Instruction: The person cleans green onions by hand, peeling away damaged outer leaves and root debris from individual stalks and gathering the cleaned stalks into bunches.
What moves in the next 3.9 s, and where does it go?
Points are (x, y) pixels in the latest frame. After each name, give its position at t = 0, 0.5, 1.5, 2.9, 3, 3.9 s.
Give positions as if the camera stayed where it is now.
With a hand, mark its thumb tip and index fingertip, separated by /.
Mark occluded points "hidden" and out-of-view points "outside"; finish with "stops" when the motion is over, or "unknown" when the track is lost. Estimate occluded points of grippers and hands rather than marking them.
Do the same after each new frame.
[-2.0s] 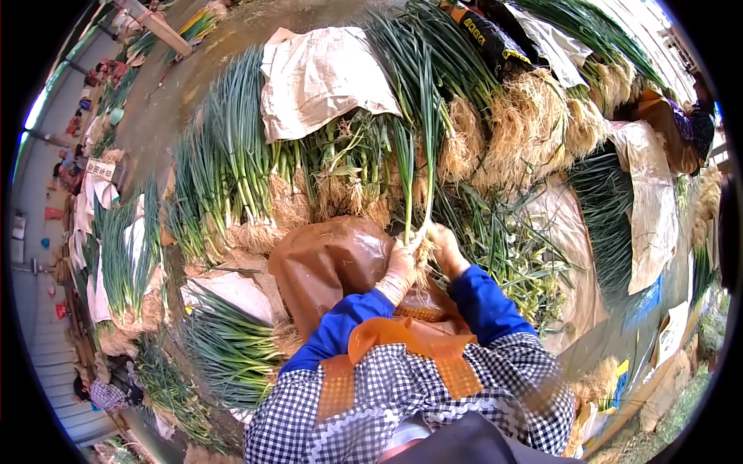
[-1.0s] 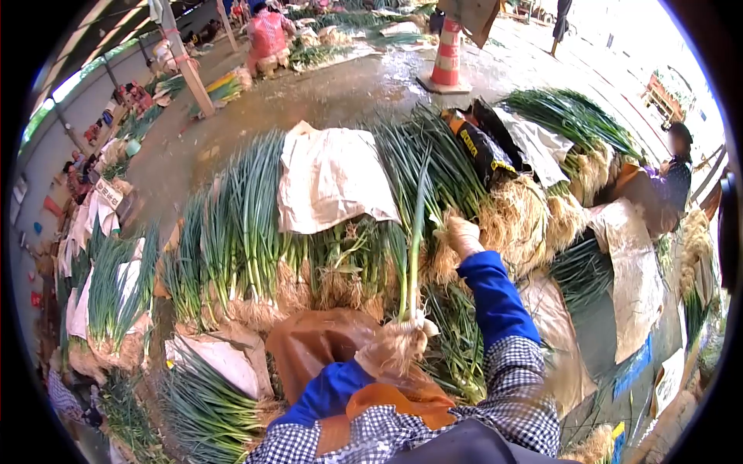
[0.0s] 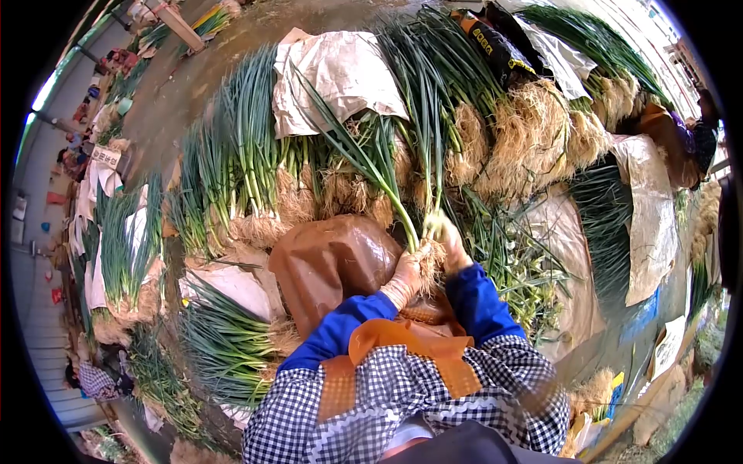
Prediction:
bunch of green onions: (389, 189) (382, 181) (381, 188) (372, 170) (369, 171) (383, 187)
green onion stalk: (432, 168) (429, 160) (422, 165) (412, 152) (407, 153) (405, 168)
green onion stalk: hidden hidden hidden (446, 117) (450, 125) (430, 173)
left hand: (428, 245)/(432, 239) (432, 244)/(431, 233) (414, 238)/(417, 234) (418, 230)/(422, 223) (411, 229)/(415, 217) (422, 239)/(425, 235)
right hand: (441, 212)/(428, 215) (422, 186)/(427, 192) (419, 220)/(427, 230) (458, 157)/(463, 154) (456, 175)/(458, 169) (425, 243)/(423, 242)

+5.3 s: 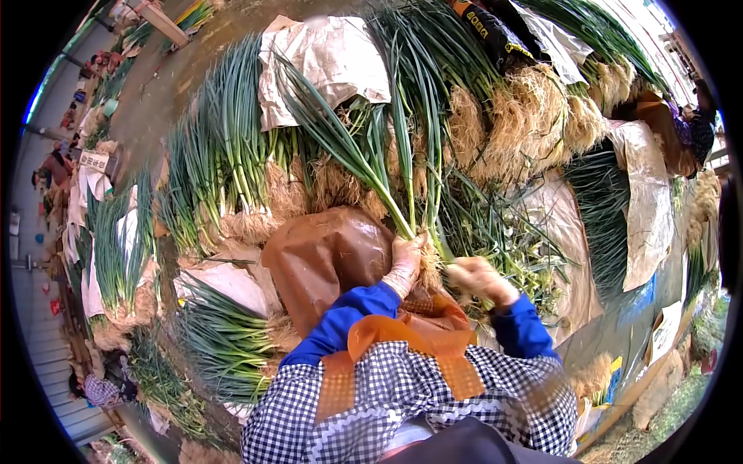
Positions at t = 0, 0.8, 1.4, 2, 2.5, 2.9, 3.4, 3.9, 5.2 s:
bunch of green onions: (392, 180) (395, 177) (379, 164) (379, 172) (319, 141) (364, 178) (353, 177) (362, 164) (360, 183)
green onion stalk: hidden hidden hidden hidden (439, 92) (422, 144) (389, 141) (502, 154) (412, 164)
left hand: (424, 234)/(425, 228) (427, 233)/(426, 227) (417, 231)/(414, 218) (406, 227)/(416, 225) (359, 210)/(362, 180) (433, 236)/(429, 236) (410, 218)/(413, 215) (401, 207)/(411, 208) (422, 234)/(418, 230)
right hand: (451, 270)/(451, 280) (461, 260)/(469, 269) (420, 204)/(418, 208) (477, 233)/(484, 234) (437, 134)/(448, 134) (432, 205)/(431, 206) (410, 200)/(416, 205) (529, 218)/(520, 217) (434, 215)/(445, 216)

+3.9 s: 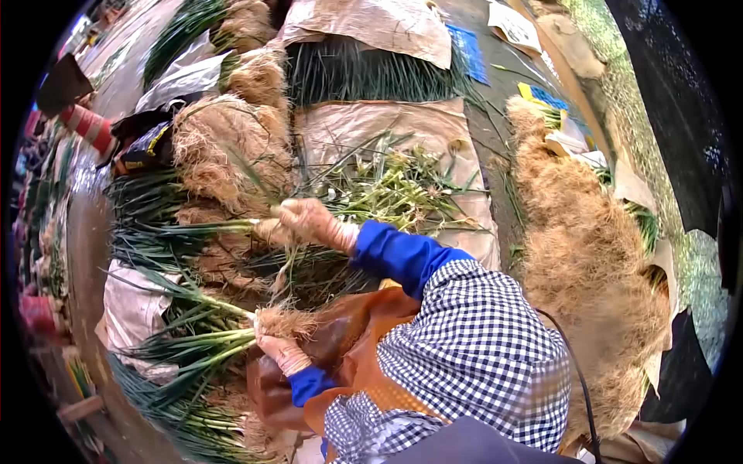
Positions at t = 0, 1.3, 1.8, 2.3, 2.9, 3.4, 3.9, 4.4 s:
bunch of green onions: (209, 340) (228, 344) (229, 339) stops
green onion stalk: (209, 230) (221, 296) (223, 294) (224, 296) (217, 299) (224, 300) (226, 299) (222, 294)
green onion stalk: hidden (194, 277) (194, 277) (194, 277) (185, 284) (190, 312) (196, 310) (184, 308)
left hand: (255, 318)/(259, 308) (281, 309)/(277, 311) (277, 318)/(271, 315) (278, 319)/(273, 318) (275, 323)/(275, 312) (282, 319)/(276, 315) (281, 315)/(278, 316) (287, 304)/(282, 311)
right hand: (278, 210)/(279, 217) (262, 297)/(271, 283) (334, 279)/(336, 263) (294, 333)/(298, 324) (245, 271)/(256, 271) (254, 266)/(267, 259) (290, 309)/(303, 309) (236, 286)/(242, 270)

